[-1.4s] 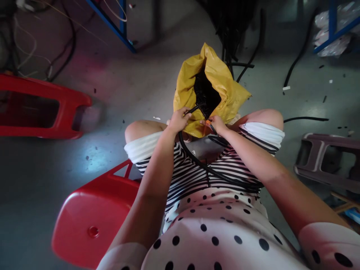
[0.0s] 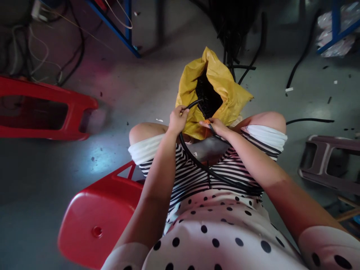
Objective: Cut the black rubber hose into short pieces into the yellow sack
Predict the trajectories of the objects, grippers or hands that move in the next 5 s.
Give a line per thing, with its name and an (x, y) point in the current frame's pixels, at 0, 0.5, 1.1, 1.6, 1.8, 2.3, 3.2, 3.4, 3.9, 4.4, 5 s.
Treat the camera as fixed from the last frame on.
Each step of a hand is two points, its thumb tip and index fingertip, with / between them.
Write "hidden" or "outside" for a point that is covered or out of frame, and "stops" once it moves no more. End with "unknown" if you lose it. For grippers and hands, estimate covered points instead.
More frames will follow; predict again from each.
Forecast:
black and orange scissors: (206, 120) (208, 123) (209, 124) (209, 122) (208, 121) (209, 123) (214, 116) (221, 110) (207, 123) (208, 125) (211, 119)
left hand: (188, 110)/(189, 109) (193, 117)/(194, 116) (192, 119)/(195, 118) (199, 120)/(201, 121) (187, 111)/(189, 110) (192, 116)/(195, 114) (203, 125)/(205, 123) (200, 121)/(201, 121) (194, 118)/(197, 114) (192, 117)/(196, 114) (202, 123)/(205, 120)

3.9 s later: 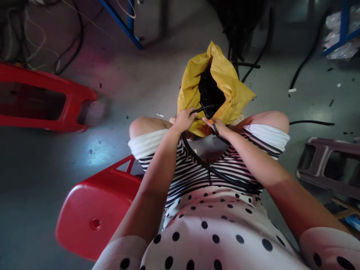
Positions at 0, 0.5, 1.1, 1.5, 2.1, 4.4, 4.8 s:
left hand: (196, 114)/(199, 111) (194, 114)/(198, 110) (204, 120)/(207, 117) (188, 105)/(187, 102) (199, 114)/(201, 111) (194, 108)/(195, 106) (197, 114)/(199, 111)

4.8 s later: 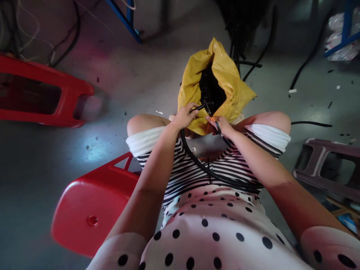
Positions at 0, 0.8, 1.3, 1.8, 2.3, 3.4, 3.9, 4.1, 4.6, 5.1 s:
black rubber hose: (201, 167) (201, 168) (201, 167) (202, 170) (203, 167) (206, 168) (208, 162) (210, 164) (228, 164) (227, 160)
black and orange scissors: (212, 117) (212, 118) (208, 122) (211, 120) (210, 122) (210, 121) (199, 118) (200, 116) (189, 121) (206, 117)
left hand: (198, 112)/(200, 109) (197, 114)/(200, 111) (194, 108)/(195, 108) (202, 115)/(203, 117) (201, 111)/(202, 113) (213, 111)/(207, 119) (202, 114)/(203, 109) (200, 113)/(205, 104) (192, 117)/(197, 112) (202, 115)/(203, 117)
right hand: (202, 116)/(211, 125) (201, 120)/(213, 125) (199, 122)/(207, 127) (200, 118)/(209, 128) (199, 120)/(212, 129) (204, 124)/(208, 121) unknown

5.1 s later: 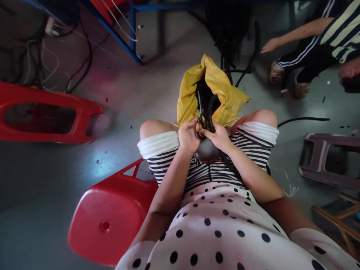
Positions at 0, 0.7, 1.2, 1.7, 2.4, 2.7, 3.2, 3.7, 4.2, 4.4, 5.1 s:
black rubber hose: (225, 159) (222, 128) (221, 123) (219, 123) (218, 120) (218, 120) (216, 119) (216, 121) (216, 121) (216, 121) (211, 115)
black and orange scissors: (201, 121) (192, 125) (194, 130) (195, 130) (197, 133) (196, 134) (199, 134) (200, 136) (200, 136) (201, 135) (201, 130)
left hand: (197, 120)/(199, 121) (205, 130)/(197, 125) (191, 127)/(201, 134) (195, 132)/(200, 137) (209, 136)/(198, 143) (208, 136)/(199, 145) (214, 139)/(203, 143) (214, 142)/(205, 144) (215, 139)/(203, 144) (214, 137)/(202, 145) (212, 127)/(203, 136)
right hand: (201, 130)/(201, 128) (217, 128)/(214, 120) (214, 123)/(212, 119) (212, 124)/(210, 121) (217, 123)/(213, 120) (217, 123)/(213, 121) (209, 121)/(208, 121) (208, 123)/(207, 123) (209, 124)/(208, 124) (209, 123)/(208, 123) (206, 115)/(207, 116)

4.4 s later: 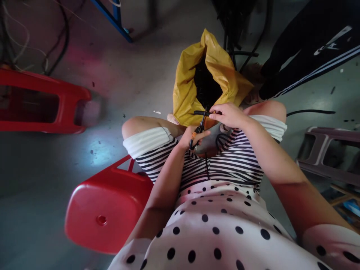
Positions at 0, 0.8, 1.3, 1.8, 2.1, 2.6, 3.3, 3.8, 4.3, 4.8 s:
black rubber hose: (217, 113) (211, 105) (207, 106) (215, 108) (213, 113) (213, 113) (208, 115) (208, 115) (206, 113) (207, 110)
black and orange scissors: (199, 129) (199, 122) (199, 125) (198, 127) (194, 130) (193, 131) (192, 130) (193, 131) (192, 130) (197, 127)
left hand: (214, 132)/(201, 140) (212, 119)/(202, 130) (215, 133)/(205, 132) (210, 134)/(206, 135) (202, 134)/(200, 139) (207, 140)/(200, 142) (207, 139)/(194, 146) (208, 139)/(198, 144) (210, 138)/(196, 142) (213, 131)/(199, 137)
right hand: (209, 116)/(208, 115) (206, 106)/(207, 107) (202, 102)/(211, 111) (207, 110)/(210, 112) (208, 115)/(210, 114) (207, 114)/(209, 115) (207, 118)/(209, 117) (207, 119)/(209, 117) (204, 113)/(212, 121) (206, 109)/(215, 118)

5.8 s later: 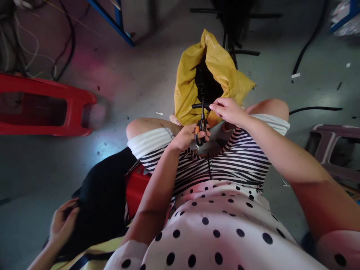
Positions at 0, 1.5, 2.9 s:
black rubber hose: (207, 106) (230, 166) (206, 158)
black and orange scissors: (201, 124) (202, 143) (212, 100)
left hand: (208, 135)/(208, 129) (189, 151)/(194, 143) (184, 92)/(192, 104)
right hand: (207, 105)/(213, 112) (202, 163)/(194, 146) (213, 109)/(216, 103)

